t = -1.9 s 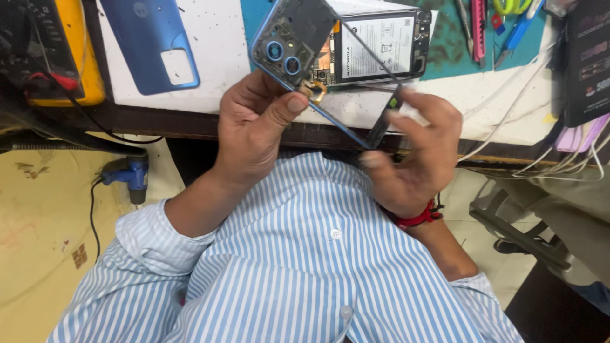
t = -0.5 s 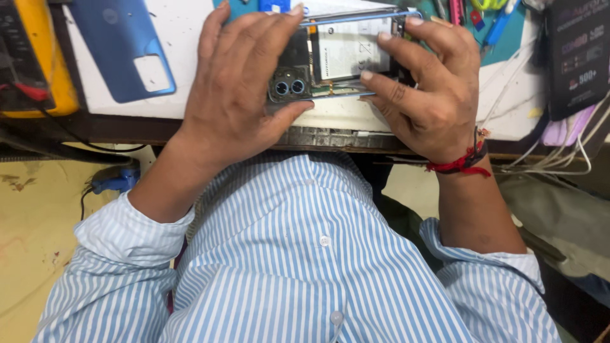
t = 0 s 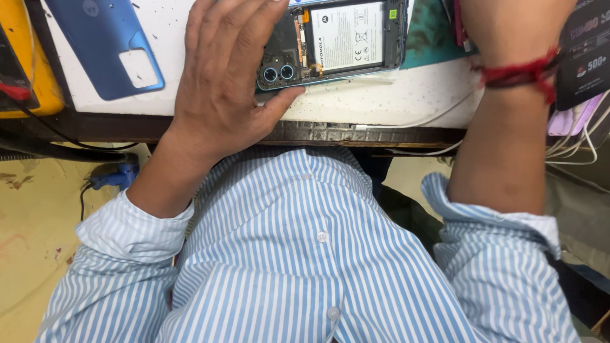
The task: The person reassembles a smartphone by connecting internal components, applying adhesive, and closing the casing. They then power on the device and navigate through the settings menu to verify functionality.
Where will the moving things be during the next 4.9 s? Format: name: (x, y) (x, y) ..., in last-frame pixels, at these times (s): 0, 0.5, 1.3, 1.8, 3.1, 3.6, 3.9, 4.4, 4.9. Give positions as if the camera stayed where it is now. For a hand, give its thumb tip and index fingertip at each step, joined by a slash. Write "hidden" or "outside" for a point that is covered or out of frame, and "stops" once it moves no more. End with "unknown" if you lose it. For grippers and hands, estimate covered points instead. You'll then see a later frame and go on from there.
metal tweezers: hidden hidden (430, 46) (413, 43) (412, 44) (413, 42) (411, 40) (410, 39) (405, 39)
left hand: (292, 95)/(275, 9) (304, 97)/(283, 14) (305, 90)/(295, 8) (308, 93)/(298, 13) (292, 98)/(298, 53) (278, 95)/(285, 73) (282, 72)/(286, 70) (289, 68)/(267, 66) (288, 72)/(286, 60)

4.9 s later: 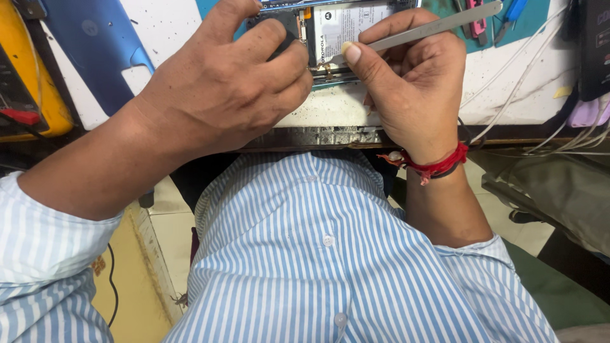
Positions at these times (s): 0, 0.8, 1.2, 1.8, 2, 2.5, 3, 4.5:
blue phone mid-frame with camera lenses: (334, 40) (330, 39) (307, 53) (312, 55) (310, 53) (330, 42) (336, 42) (342, 12)
smartphone body with screen and battery: (335, 34) (334, 36) (315, 44) (319, 46) (320, 42) (339, 35) (341, 36) (342, 15)
metal tweezers: (414, 34) (400, 70) (341, 30) (345, 31) (336, 26) hidden hidden hidden
left hand: (293, 77)/(290, 64) (284, 90)/(288, 69) (280, 93)/(273, 82) (282, 94)/(279, 85) (285, 93)/(282, 81) (303, 85)/(304, 14) (308, 82)/(298, 13) (309, 36)/outside
right hand: (351, 48)/(367, 50) (400, 59)/(401, 42) (322, 67)/(333, 41) (321, 62)/(330, 37) (349, 68)/(346, 44) (388, 81)/(424, 19) (365, 66)/(371, 47) (383, 32)/outside

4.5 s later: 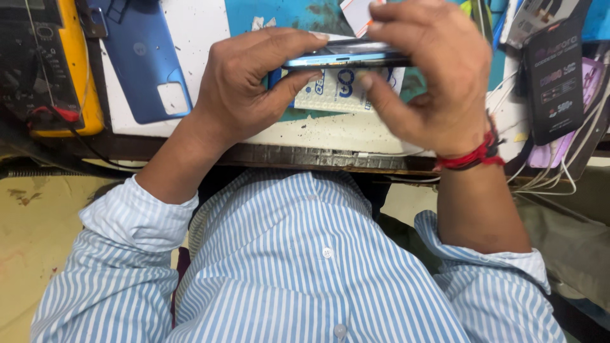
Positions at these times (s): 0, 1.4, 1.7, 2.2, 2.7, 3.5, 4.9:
blue phone mid-frame with camera lenses: (345, 57) (339, 83) (339, 82) (338, 84) (339, 80) (365, 82) (314, 112)
smartphone body with screen and battery: (345, 59) (344, 69) (344, 69) (346, 70) (343, 69) (364, 72) (314, 108)
left hand: (316, 74)/(319, 44) (329, 100)/(333, 66) (328, 100)/(330, 69) (328, 97)/(328, 68) (329, 96)/(330, 63) (323, 102)/(336, 78) (282, 109)/(295, 71)
right hand: (377, 75)/(379, 40) (355, 93)/(359, 70) (355, 90)/(358, 70) (358, 94)/(361, 78) (364, 93)/(364, 74) (389, 113)/(363, 109) (489, 44)/(496, 37)

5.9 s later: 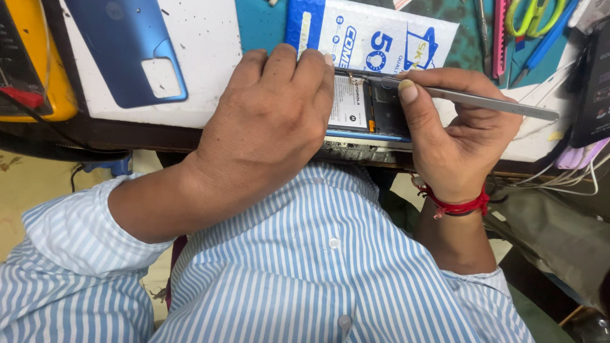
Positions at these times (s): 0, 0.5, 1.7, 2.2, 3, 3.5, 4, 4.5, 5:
blue phone mid-frame with camera lenses: (348, 107) (348, 107) (352, 125) (350, 168) (357, 195) (342, 211) (339, 182) (320, 176) (331, 206)
smartphone body with screen and battery: (347, 102) (348, 102) (347, 134) (351, 161) (361, 186) (344, 205) (322, 163) (320, 173) (341, 190)
metal tweezers: (462, 97) (446, 110) (488, 198) (470, 250) (438, 264) (401, 257) (389, 265) (374, 274) (370, 294)
left hand: (305, 98)/(308, 63) (308, 97)/(306, 66) (324, 162)/(320, 85) (321, 171)/(325, 149) (343, 211)/(349, 186) (327, 230)/(330, 209) (320, 134)/(353, 110) (317, 203)/(327, 138) (312, 210)/(330, 200)
right hand: (409, 86)/(420, 72) (402, 89)/(411, 78) (411, 150)/(418, 135) (394, 178)/(408, 156) (379, 197)/(390, 176) (358, 213)/(360, 196) (382, 189)/(424, 130) (350, 199)/(358, 177) (341, 213)/(352, 207)

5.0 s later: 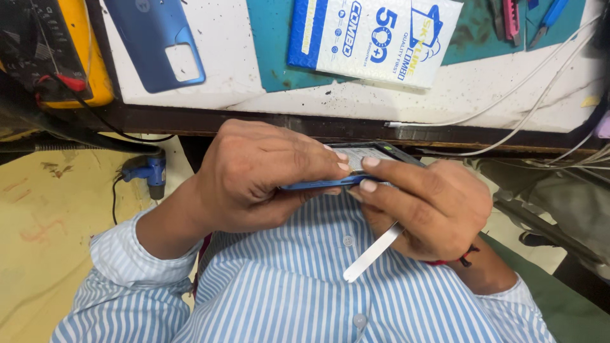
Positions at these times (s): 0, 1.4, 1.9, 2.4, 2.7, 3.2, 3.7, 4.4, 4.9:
blue phone mid-frame with camera lenses: (345, 180) (326, 187) (337, 186) (326, 176) (320, 162) (321, 118) (329, 118) (345, 147) (326, 148)
smartphone body with screen and battery: (355, 164) (332, 183) (340, 183) (326, 179) (320, 165) (321, 132) (330, 139) (347, 142) (326, 143)
metal tweezers: (381, 246) (359, 230) (378, 226) (421, 209) (425, 193) (438, 163) (422, 166) (384, 187) (413, 198)
left hand: (326, 186)/(342, 170) (331, 197)/(332, 179) (319, 202)/(321, 182) (300, 186)/(300, 167) (290, 175)/(289, 154) (273, 140)/(268, 121) (317, 142)/(322, 116) (318, 158)/(327, 143) (300, 178)/(296, 132)
right hand: (357, 192)/(366, 180) (357, 204)/(349, 175) (364, 195)/(363, 168) (381, 193)/(390, 161) (375, 175)/(383, 148) (376, 153)/(381, 133) (365, 153)/(386, 113) (361, 157)/(370, 126) (375, 163)/(386, 138)

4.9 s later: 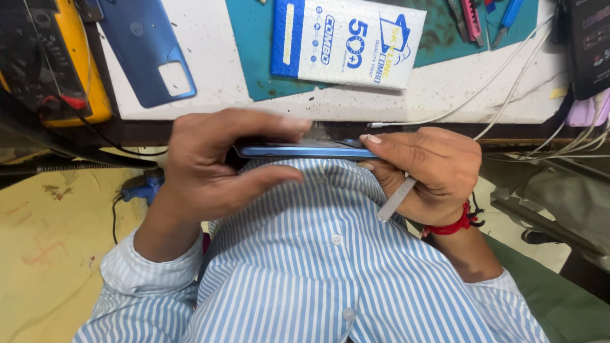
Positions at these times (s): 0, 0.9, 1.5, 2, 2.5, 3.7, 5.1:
blue phone mid-frame with camera lenses: (315, 152) (329, 174) (333, 178) (323, 178) (316, 143) (324, 115) (329, 112)
smartphone body with screen and battery: (315, 147) (328, 181) (334, 182) (323, 183) (316, 158) (287, 122) (294, 118)
metal tweezers: (400, 193) (363, 203) (391, 202) (399, 198) (404, 170) (348, 189) hidden
left hand: (290, 179)/(284, 135) (312, 187)/(316, 175) (308, 189)/(313, 177) (303, 189)/(306, 177) (297, 159)/(292, 137) (207, 72)/(326, 115) (200, 75)/(315, 101)
right hand: (362, 162)/(370, 137) (344, 186)/(344, 166) (360, 189)/(363, 167) (363, 189)/(362, 163) (362, 157)/(367, 137) (316, 170)/(317, 156) (348, 159)/(353, 157)

